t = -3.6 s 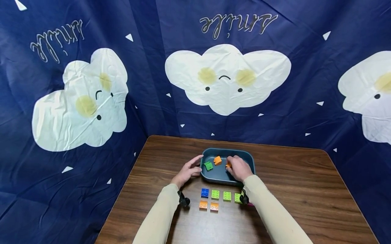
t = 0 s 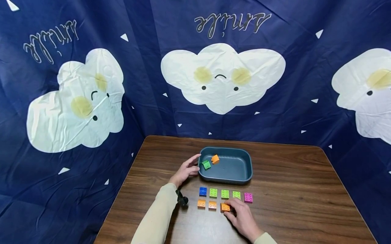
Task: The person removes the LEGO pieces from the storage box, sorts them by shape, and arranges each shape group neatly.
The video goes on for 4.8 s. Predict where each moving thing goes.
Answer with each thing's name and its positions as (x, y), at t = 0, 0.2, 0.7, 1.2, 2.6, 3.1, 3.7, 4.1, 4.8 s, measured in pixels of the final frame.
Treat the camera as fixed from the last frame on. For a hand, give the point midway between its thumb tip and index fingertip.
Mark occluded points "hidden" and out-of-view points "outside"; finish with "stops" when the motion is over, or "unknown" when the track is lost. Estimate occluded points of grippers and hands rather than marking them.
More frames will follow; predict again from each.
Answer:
right hand: (220, 210) (220, 210) (219, 209) (220, 209) (225, 208) (237, 183) (221, 167) (213, 162) (210, 163)

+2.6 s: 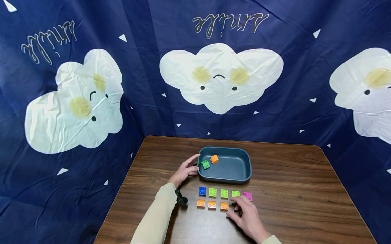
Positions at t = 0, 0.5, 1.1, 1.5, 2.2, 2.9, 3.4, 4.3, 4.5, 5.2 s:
orange LEGO brick: (214, 159) (214, 159) (214, 159) (214, 159) (213, 160) (216, 164) (218, 167) (220, 165) (221, 165) (224, 163)
right hand: (224, 207) (236, 183) (220, 166) (212, 161) (209, 163) (212, 167) (213, 168) (212, 166) (213, 166) (216, 164)

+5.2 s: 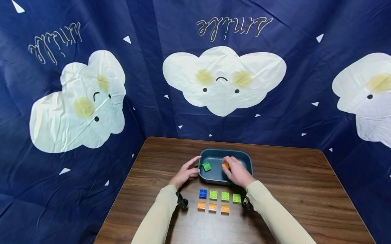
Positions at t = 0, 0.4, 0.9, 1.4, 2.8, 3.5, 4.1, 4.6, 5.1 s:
orange LEGO brick: (225, 165) (230, 165) (233, 170) (236, 185) (238, 211) stops
right hand: (217, 167) (222, 165) (225, 172) (229, 187) (231, 213) (232, 213) (232, 213) (232, 213) (235, 214)

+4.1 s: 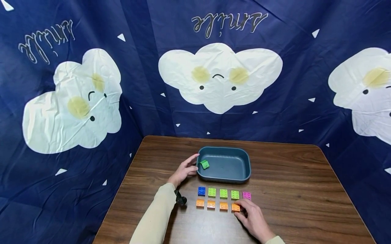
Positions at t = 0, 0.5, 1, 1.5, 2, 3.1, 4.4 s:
right hand: (230, 210) (230, 210) (233, 211) (241, 193) (232, 172) (199, 165) (196, 172)

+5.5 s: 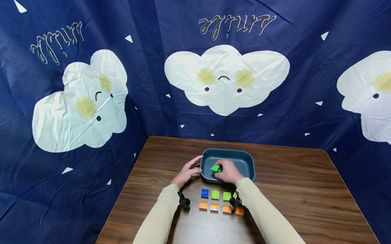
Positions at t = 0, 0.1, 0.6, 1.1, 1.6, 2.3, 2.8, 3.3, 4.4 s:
dark green LEGO brick: (216, 169) (218, 169) (224, 170) (234, 177) (242, 185) (250, 204) (254, 213) stops
right hand: (209, 173) (210, 173) (216, 172) (227, 179) (234, 188) (243, 206) (247, 214) stops

